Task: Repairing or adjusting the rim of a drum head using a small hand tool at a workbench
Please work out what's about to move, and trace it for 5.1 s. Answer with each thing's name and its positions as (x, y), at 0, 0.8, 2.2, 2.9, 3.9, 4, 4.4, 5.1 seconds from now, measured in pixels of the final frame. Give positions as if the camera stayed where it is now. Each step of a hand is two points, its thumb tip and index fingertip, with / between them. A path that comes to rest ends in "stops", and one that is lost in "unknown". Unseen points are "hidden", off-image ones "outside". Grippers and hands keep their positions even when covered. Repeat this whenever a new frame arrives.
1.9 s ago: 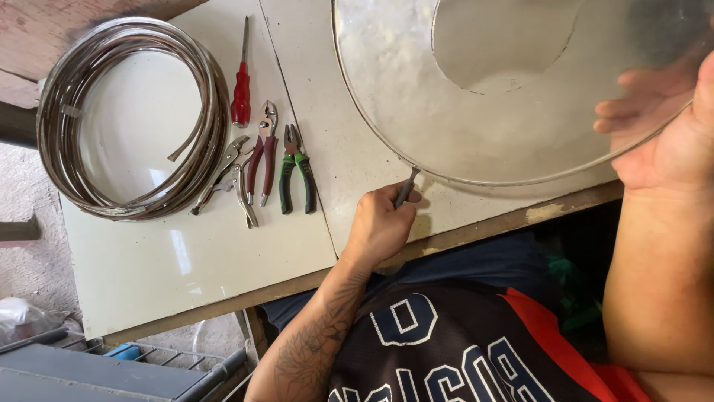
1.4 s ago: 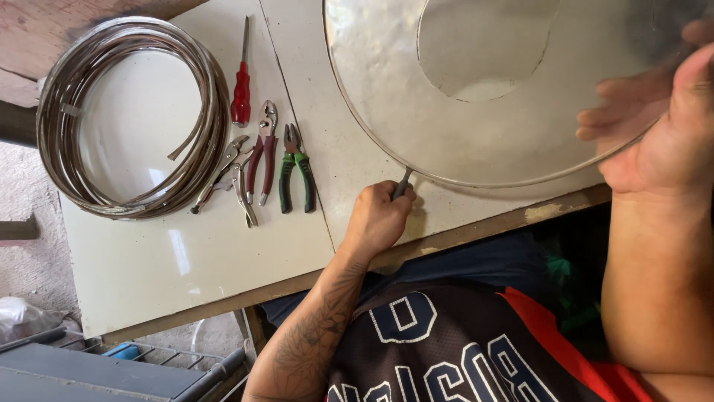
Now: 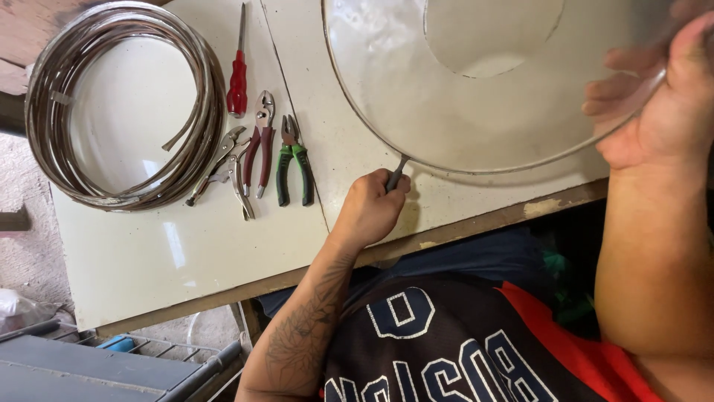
clear drum head with metal rim: (508, 31) (509, 28) (511, 21) (499, 25) (486, 15) (485, 15) (506, 18) (500, 24)
left hand: (400, 184)/(395, 198) (397, 187)/(408, 192) (392, 191)/(408, 179) (395, 181)/(408, 180) (401, 181)/(398, 193) (402, 176)/(396, 192) (398, 180)/(409, 182) (405, 176)/(401, 192)
right hand: (711, 23)/(655, 8) outside/(679, 23) outside/(676, 5) outside/(674, 21) outside/(654, 2) outside outside outside/(685, 12)

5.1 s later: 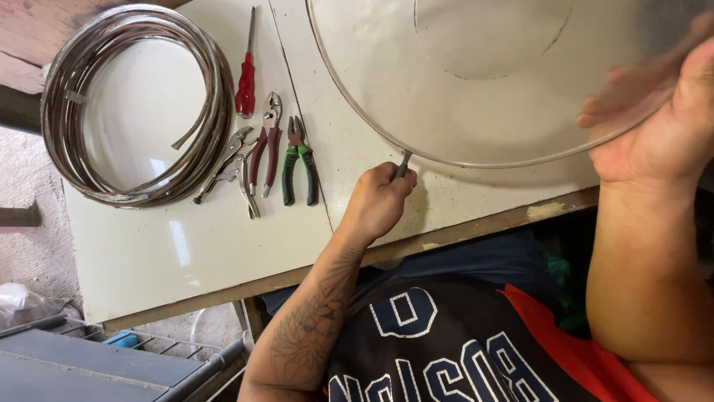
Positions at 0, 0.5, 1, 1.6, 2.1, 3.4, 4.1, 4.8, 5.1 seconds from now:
clear drum head with metal rim: (504, 29) (505, 26) (520, 21) (518, 20) (510, 27) (524, 17) (502, 27) (492, 17) (522, 17)
small dark metal chisel tool: (402, 169) (401, 172) (400, 167) (398, 170) (400, 171) (404, 167) (399, 167) (401, 168) (375, 161)
left hand: (409, 177)/(404, 193) (402, 186)/(394, 195) (399, 183)/(414, 176) (397, 189)/(412, 188) (406, 181)/(408, 194) (400, 187)/(416, 181) (403, 178)/(391, 192) (403, 180)/(397, 192) (377, 178)/(388, 170)
right hand: outside/(688, 18) outside/(690, 5) outside/(695, 8) outside/(696, 15) outside/(692, 21) outside/(702, 9) outside/(681, 32) (684, 15)/(645, 18) outside/(671, 25)

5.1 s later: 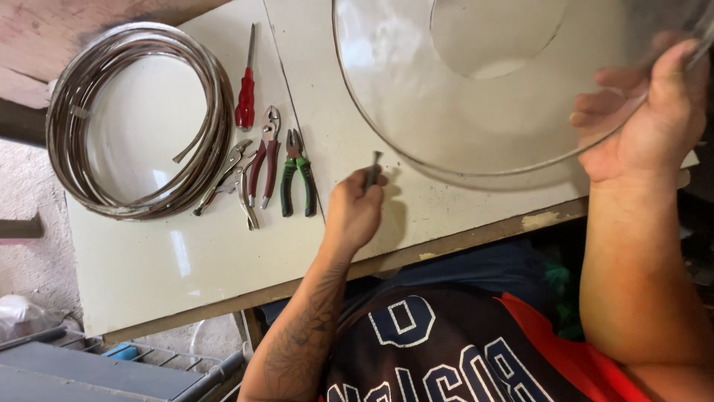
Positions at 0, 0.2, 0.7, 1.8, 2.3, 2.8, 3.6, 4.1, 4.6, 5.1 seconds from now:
clear drum head with metal rim: (511, 33) (495, 64) (491, 92) (466, 99) (447, 72) (470, 4) outside outside (483, 41) (485, 57)
small dark metal chisel tool: (371, 172) (315, 152) (287, 154) (284, 157) (282, 157) (283, 156) (272, 154) (267, 153) (268, 152) (295, 160)
left hand: (373, 189)/(384, 180) (325, 170)/(321, 153) (293, 167)/(289, 156) (288, 169)/(287, 161) (287, 166)/(286, 157) (289, 167)/(287, 158) (282, 163)/(278, 148) (281, 158)/(277, 150) (283, 158)/(281, 156) (310, 162)/(311, 157)
right hand: (693, 43)/(654, 41) (635, 58)/(615, 65) (596, 88)/(597, 86) (619, 83)/(582, 59) (572, 12)/(560, 10) outside outside outside (541, 82)/(560, 84) (547, 100)/(567, 82)

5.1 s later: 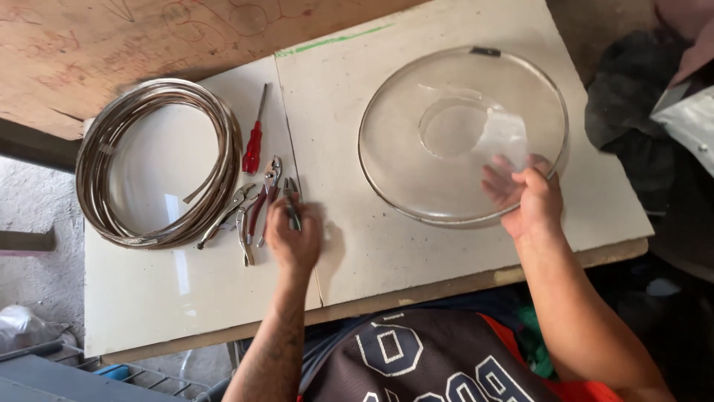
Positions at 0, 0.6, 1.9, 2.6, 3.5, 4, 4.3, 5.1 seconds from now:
clear drum head with metal rim: (463, 134) (497, 94) (481, 110) (475, 128) (433, 117) (443, 113) (456, 108) (459, 112)
small dark metal chisel tool: (292, 212) (379, 242) (383, 236) (386, 241) (371, 233) (371, 232) (367, 230) (377, 225)
left hand: (306, 214)/(307, 210) (386, 251)/(391, 253) (389, 248)/(389, 259) (390, 257)/(392, 267) (374, 250)/(365, 262) (372, 249)/(359, 260) (373, 246)/(381, 253) (375, 243)/(390, 243)
right hand: (515, 175)/(532, 161) (576, 144)/(586, 145) (568, 166)/(575, 168) (583, 183)/(557, 180) (553, 163)/(533, 159) (549, 136)/(531, 143) (581, 147)/(554, 145) (598, 149)/(569, 149)

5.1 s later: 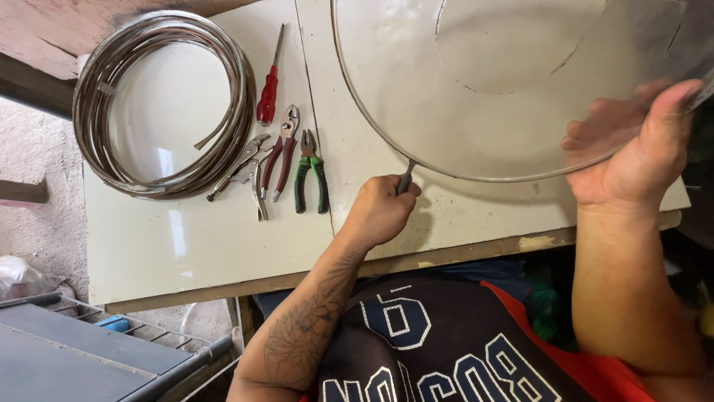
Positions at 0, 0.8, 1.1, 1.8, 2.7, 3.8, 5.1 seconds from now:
clear drum head with metal rim: (519, 47) (525, 41) (522, 45) (513, 48) (501, 46) (511, 53) (501, 51)
left hand: (404, 197)/(417, 199) (403, 202)/(419, 197) (408, 205)/(423, 205) (414, 201)/(403, 208) (396, 201)/(388, 208) (393, 201)/(405, 204) (395, 195)/(402, 203)
right hand: (693, 87)/(640, 95) (680, 72)/(635, 84) (695, 87)/(636, 95) (676, 99)/(625, 103) (639, 76)/(601, 76) (640, 77)/(615, 102) (624, 66)/(607, 91)

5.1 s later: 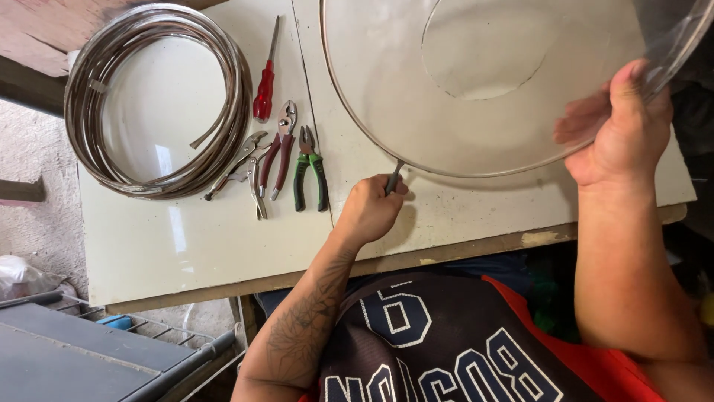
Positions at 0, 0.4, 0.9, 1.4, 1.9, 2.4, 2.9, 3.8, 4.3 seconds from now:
left hand: (396, 194)/(403, 202) (391, 200)/(404, 200) (395, 200)/(385, 212) (399, 199)/(386, 212) (393, 201)/(388, 210) (398, 199)/(393, 208) (393, 198)/(404, 204) (391, 199)/(382, 205) (398, 193)/(402, 203)
right hand: (632, 59)/(614, 84) (634, 63)/(615, 87) (618, 77)/(603, 100) (608, 84)/(599, 104) (622, 85)/(599, 113) (629, 67)/(604, 94) (660, 74)/(633, 99) (654, 67)/(620, 95) (647, 63)/(619, 92)

